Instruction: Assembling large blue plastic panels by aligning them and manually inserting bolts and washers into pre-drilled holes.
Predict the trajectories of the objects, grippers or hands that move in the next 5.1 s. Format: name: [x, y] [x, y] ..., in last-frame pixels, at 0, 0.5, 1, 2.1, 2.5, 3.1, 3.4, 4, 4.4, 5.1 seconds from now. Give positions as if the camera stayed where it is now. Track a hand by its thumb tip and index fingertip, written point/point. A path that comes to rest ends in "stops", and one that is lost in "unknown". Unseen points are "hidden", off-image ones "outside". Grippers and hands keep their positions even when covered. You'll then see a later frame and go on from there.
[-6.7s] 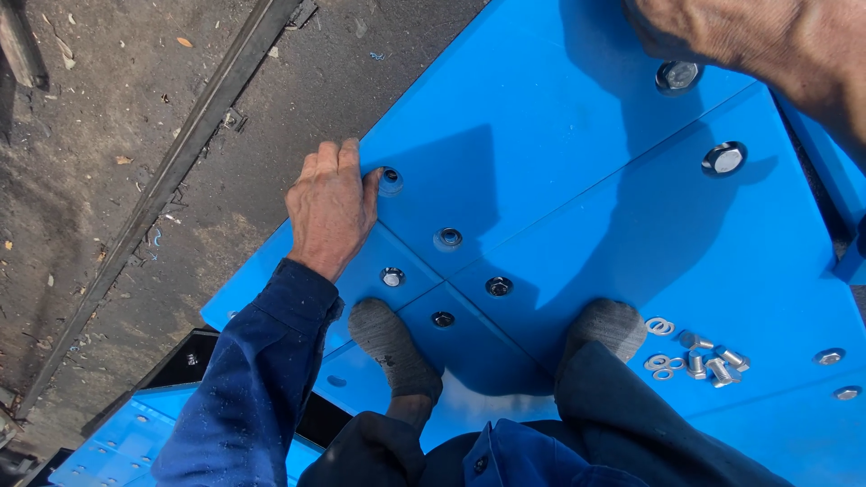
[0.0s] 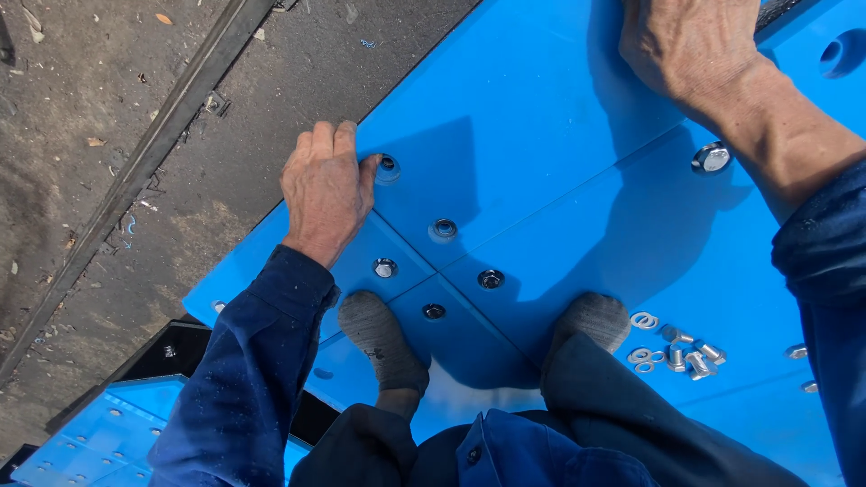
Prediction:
silver hex bolt: hidden hidden hidden [474, 278] [474, 256] [369, 185] [363, 177] [375, 166] stops
flat metal washer: [648, 322] [648, 322] [656, 327] [454, 294] [359, 181] [333, 196] hidden hidden hidden hidden
left hand: [379, 161]/[351, 131] [374, 163]/[346, 126] [413, 183]/[405, 145] [449, 307]/[453, 276] [373, 192]/[363, 185] [378, 233]/[321, 137] stops

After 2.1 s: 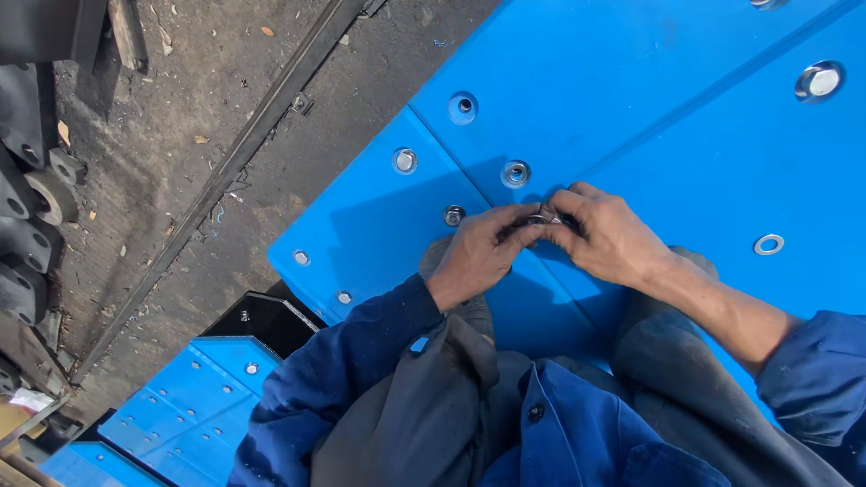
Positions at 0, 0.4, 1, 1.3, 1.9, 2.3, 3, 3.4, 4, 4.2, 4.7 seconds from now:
silver hex bolt: [552, 216] [555, 191] [460, 111] [451, 114] [460, 110] [458, 108] [459, 109] [457, 110] [461, 105] stops
silver hex bolt: hidden hidden hidden hidden hidden hidden hidden hidden [830, 329] [805, 338] [677, 267]
flat metal washer: [536, 218] [451, 107] [430, 112] hidden hidden hidden hidden hidden hidden hidden hidden
left hand: [530, 232]/[533, 209] [459, 126]/[451, 121] [459, 174]/[416, 77] [458, 173]/[412, 80] [455, 175]/[416, 81] [457, 173]/[415, 81] [457, 173]/[418, 81] [460, 177]/[419, 81] [514, 168]/[487, 72] [503, 163]/[453, 73] [483, 149]/[424, 71]
right hand: [544, 232]/[553, 217] [539, 206]/[548, 177] [463, 132]/[451, 106] [462, 124]/[444, 107] [457, 124]/[460, 109] [453, 121]/[461, 106] [459, 118]/[461, 99] [456, 126]/[465, 98] [821, 364]/[847, 327] [778, 344]/[807, 327] [771, 325]/[787, 326]

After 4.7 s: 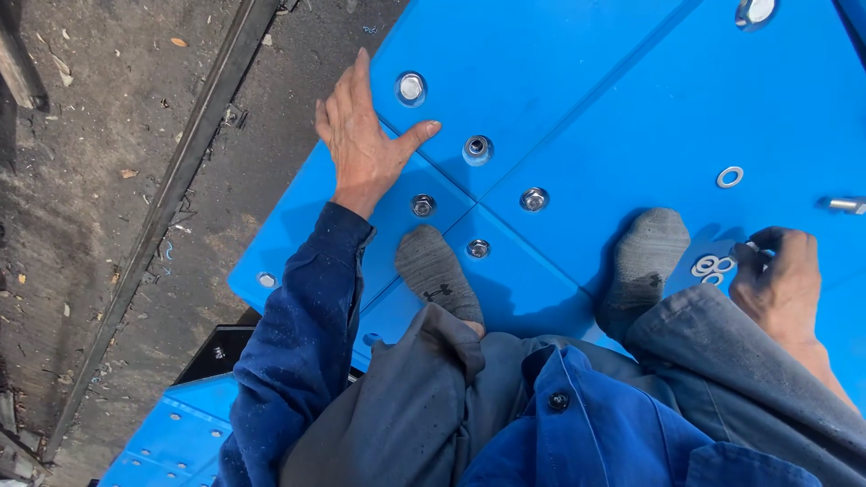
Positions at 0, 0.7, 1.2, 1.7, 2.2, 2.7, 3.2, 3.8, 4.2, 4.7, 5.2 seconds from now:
silver hex bolt: [650, 214] [463, 147] [470, 159] [465, 155] [471, 152] [467, 154] [468, 157] [470, 149] [479, 152] [491, 156] [491, 156]
left hand: [440, 130]/[361, 56] [437, 129]/[357, 56] [437, 130]/[361, 63] [437, 131]/[360, 61] [438, 132]/[361, 63] [437, 132]/[361, 62] [437, 133]/[362, 62] [431, 146]/[362, 56] [443, 148]/[373, 59] [418, 112]/[350, 48] [527, 197]/[529, 138]
right hand: [742, 253]/[757, 252] [470, 167]/[467, 142] [470, 180]/[455, 148] [484, 170]/[455, 151] [478, 165]/[482, 153] [486, 166]/[457, 153] [481, 168]/[462, 153] [491, 156]/[471, 146] [495, 163]/[492, 152] [730, 97]/[807, 53] outside

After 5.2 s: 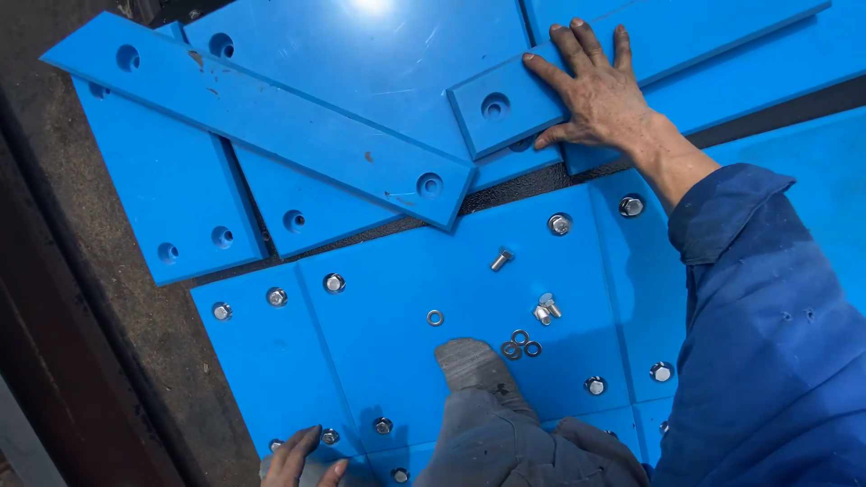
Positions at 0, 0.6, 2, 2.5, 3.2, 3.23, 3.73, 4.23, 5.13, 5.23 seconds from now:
long scuffed blue strip: [264, 119] [264, 119] [695, 145] [685, 193] [633, 285] stops
long blue strip: [636, 51] [706, 113] [698, 264] stops
narrow blue panel: [169, 183] [169, 183] [169, 183] [169, 183] [169, 183] [169, 183] [201, 182] [213, 185] [217, 199] [213, 198]
large blue panel: [359, 88] [359, 88] [359, 88] [359, 88] [359, 88] [359, 88] [376, 137] [403, 154] [400, 163] [406, 164]
left hand: [336, 456]/[310, 428] [346, 377]/[334, 312] [741, 185]/[805, 79] [581, 272]/[602, 187] [115, 116]/[92, 91] [108, 126]/[82, 104] [176, 179]/[123, 169] [179, 171]/[132, 161] [197, 219]/[149, 196] [195, 216]/[148, 195]
right hand: [540, 151]/[528, 59] [642, 173]/[631, 70] [596, 319]/[639, 298] [599, 331]/[659, 317] [489, 237]/[507, 200] [479, 230]/[497, 189] [491, 178]/[516, 157] [534, 195]/[547, 183] [519, 189]/[528, 189] [525, 192]/[536, 187]

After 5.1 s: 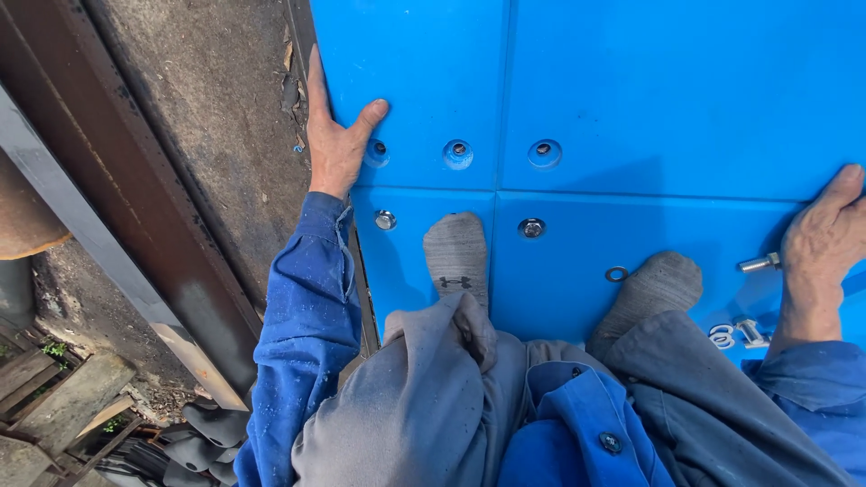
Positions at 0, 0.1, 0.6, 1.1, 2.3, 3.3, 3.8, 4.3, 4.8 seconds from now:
silver hex bolt: [759, 262] [759, 262] [759, 262] [759, 262] hidden hidden [835, 320] outside outside
flat metal washer: [617, 273] [617, 273] [617, 273] [617, 273] [617, 273] [703, 207] [759, 165] [788, 188] outside
bunch of metal washers: [721, 335] [721, 335] [721, 335] [721, 335] [731, 339] [791, 232] [840, 143] stops
narrow blue panel: [417, 81] [412, 79] [411, 75] [413, 72] [645, 56] stops
large blue panel: [690, 88] [693, 90] [697, 99] [705, 106] [833, 16] stops
left hand: [387, 108]/[314, 49] [385, 103]/[312, 46] [384, 105]/[313, 53] [386, 103]/[316, 50] [728, 300]/[742, 279] [775, 200]/[843, 186] [802, 195]/[857, 171] [862, 216]/[853, 206] outside
right hand: [843, 179]/[839, 173] [843, 181]/[850, 172] [837, 184]/[860, 166] [846, 181]/outside [721, 353]/[755, 349] [765, 214]/[809, 192] [820, 316]/[827, 299] outside outside

